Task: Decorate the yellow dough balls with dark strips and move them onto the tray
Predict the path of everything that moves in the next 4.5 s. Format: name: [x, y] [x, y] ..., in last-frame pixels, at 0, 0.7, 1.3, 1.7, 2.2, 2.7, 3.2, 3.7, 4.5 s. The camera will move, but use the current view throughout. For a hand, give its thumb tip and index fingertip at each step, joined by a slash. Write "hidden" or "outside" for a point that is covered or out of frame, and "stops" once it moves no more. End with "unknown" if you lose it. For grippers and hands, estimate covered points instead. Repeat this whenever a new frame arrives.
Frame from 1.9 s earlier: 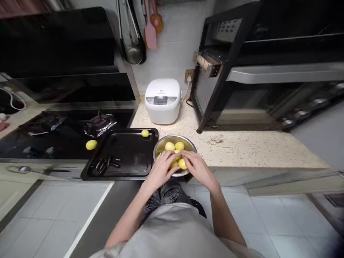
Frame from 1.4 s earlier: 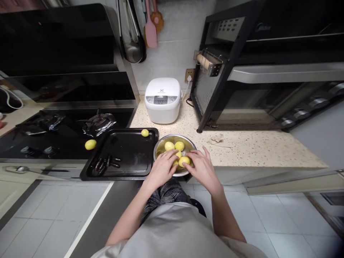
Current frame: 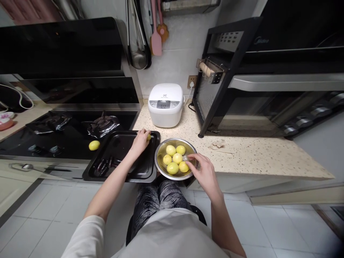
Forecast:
small yellow ball: [148, 136] [188, 153] [186, 156] stops
dark purple strip: hidden hidden hidden hidden hidden hidden [123, 157] [169, 154] [169, 158]
left hand: [147, 140]/[152, 136] [186, 166]/[185, 153] [177, 172]/[178, 160] [174, 169]/[172, 155] [163, 166]/[160, 151] [121, 162]/[119, 157] [125, 158]/[125, 154] [172, 157]/[172, 154] [168, 160]/[170, 157]
right hand: [189, 161]/[187, 159] [187, 159]/[186, 150] [190, 158]/[185, 156] [189, 158]/[185, 157] [187, 158]/[184, 156] [184, 161]/[182, 161] stops

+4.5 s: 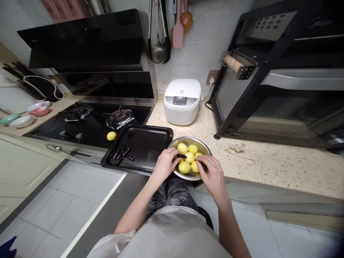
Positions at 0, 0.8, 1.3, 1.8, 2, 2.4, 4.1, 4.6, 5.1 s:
dark purple strip: hidden hidden hidden hidden hidden hidden [165, 153] [185, 159] [185, 159]
left hand: [180, 158]/[182, 156] [177, 157]/[180, 153] [174, 151]/[179, 154] [180, 158]/[183, 158] [181, 158]/[183, 158] [181, 158]/[184, 156] [164, 156]/[167, 153] [184, 162]/[187, 159] [174, 158]/[177, 156]

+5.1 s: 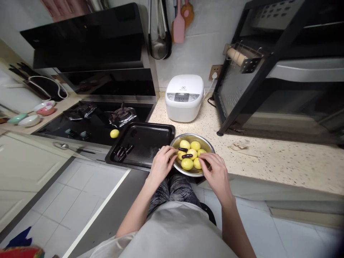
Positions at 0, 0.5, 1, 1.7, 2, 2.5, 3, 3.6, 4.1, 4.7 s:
dark purple strip: hidden hidden [134, 147] [193, 160] [198, 156] [194, 159] stops
dark purple strip: hidden hidden hidden hidden hidden hidden hidden [130, 144] [187, 159] [201, 155]
left hand: [176, 155]/[180, 153] [132, 148]/[135, 144] [135, 148]/[138, 144] [188, 163]/[194, 158] [181, 160]/[186, 155] [175, 159]/[180, 153] [136, 149]/[139, 145] [130, 146]/[133, 142] [184, 163]/[188, 154] [177, 163]/[182, 153]
right hand: [201, 160]/[198, 159] [198, 160]/[196, 159] [199, 160]/[196, 159] [197, 162]/[194, 161] [200, 161]/[198, 161] [194, 163]/[196, 166] [194, 163]/[196, 166] [198, 162]/[198, 165] [193, 166]/[188, 159] [205, 158]/[205, 160]

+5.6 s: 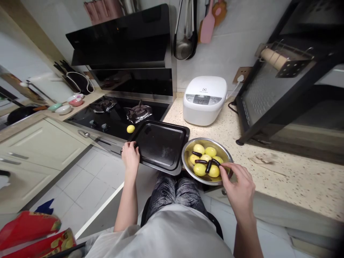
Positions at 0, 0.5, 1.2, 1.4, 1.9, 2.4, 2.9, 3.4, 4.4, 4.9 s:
dark purple strip: hidden [132, 144] [190, 164] [200, 171] [216, 155] stops
dark purple strip: hidden hidden hidden hidden hidden hidden hidden hidden [167, 139] [206, 144]
left hand: [136, 147]/[136, 143] [132, 146]/[133, 143] [190, 165]/[192, 163] [199, 173]/[203, 170] [194, 170]/[200, 162] [190, 167]/[196, 158] [183, 162]/[188, 153] [152, 146]/[154, 139] [165, 143]/[169, 137] [205, 149]/[208, 143]
right hand: [221, 167]/[221, 167] [220, 167]/[219, 167] [205, 171]/[204, 167] [204, 172]/[201, 171] [224, 156]/[222, 158] [221, 155]/[216, 154] [218, 155]/[212, 156] [218, 156]/[212, 155] [228, 162]/[218, 159] [226, 167]/[218, 164]

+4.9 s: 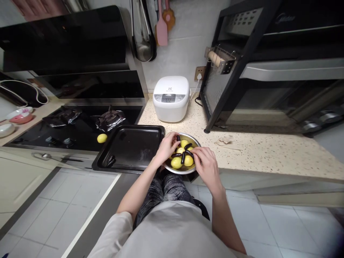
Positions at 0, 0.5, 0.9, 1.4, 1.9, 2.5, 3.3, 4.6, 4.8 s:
dark purple strip: hidden hidden hidden hidden hidden hidden [126, 152] [175, 145] [175, 145]
dark purple strip: hidden hidden hidden hidden hidden hidden [142, 162] [142, 162] [152, 164]
left hand: [179, 142]/[180, 137] [180, 141]/[181, 137] [181, 142]/[181, 139] [144, 149]/[147, 141] [112, 162]/[113, 156] [123, 156]/[127, 153] [126, 154]/[130, 151] [151, 153]/[149, 153] [154, 160]/[149, 160]
right hand: [196, 154]/[189, 153] [196, 155]/[189, 153] [194, 154]/[188, 154] [190, 155]/[186, 154] [188, 155]/[183, 154] [189, 156]/[184, 155] stops

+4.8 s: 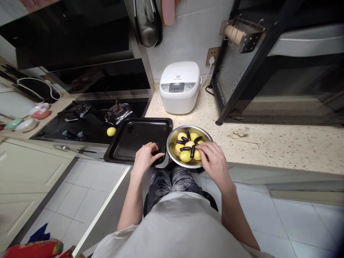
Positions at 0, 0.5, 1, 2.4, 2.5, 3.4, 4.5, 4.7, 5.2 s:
dark purple strip: [192, 151] [192, 151] [192, 151] [192, 151] [192, 151] [192, 151] [186, 147] hidden hidden
dark purple strip: [161, 157] [162, 147] [185, 144] hidden hidden hidden hidden hidden hidden
left hand: [162, 153]/[157, 153] [164, 148]/[164, 148] [185, 146]/[187, 144] [181, 153]/[192, 141] [181, 152]/[191, 142] [182, 150]/[188, 146] [128, 147]/[130, 143] [127, 147]/[128, 142] [120, 150]/[120, 140]
right hand: [202, 151]/[195, 150] [204, 151]/[196, 150] [207, 151]/[200, 150] [196, 147]/[193, 141] [196, 147]/[193, 141] [200, 147]/[195, 145] [186, 144]/[179, 144] [143, 152]/[139, 152] [126, 147]/[122, 142]

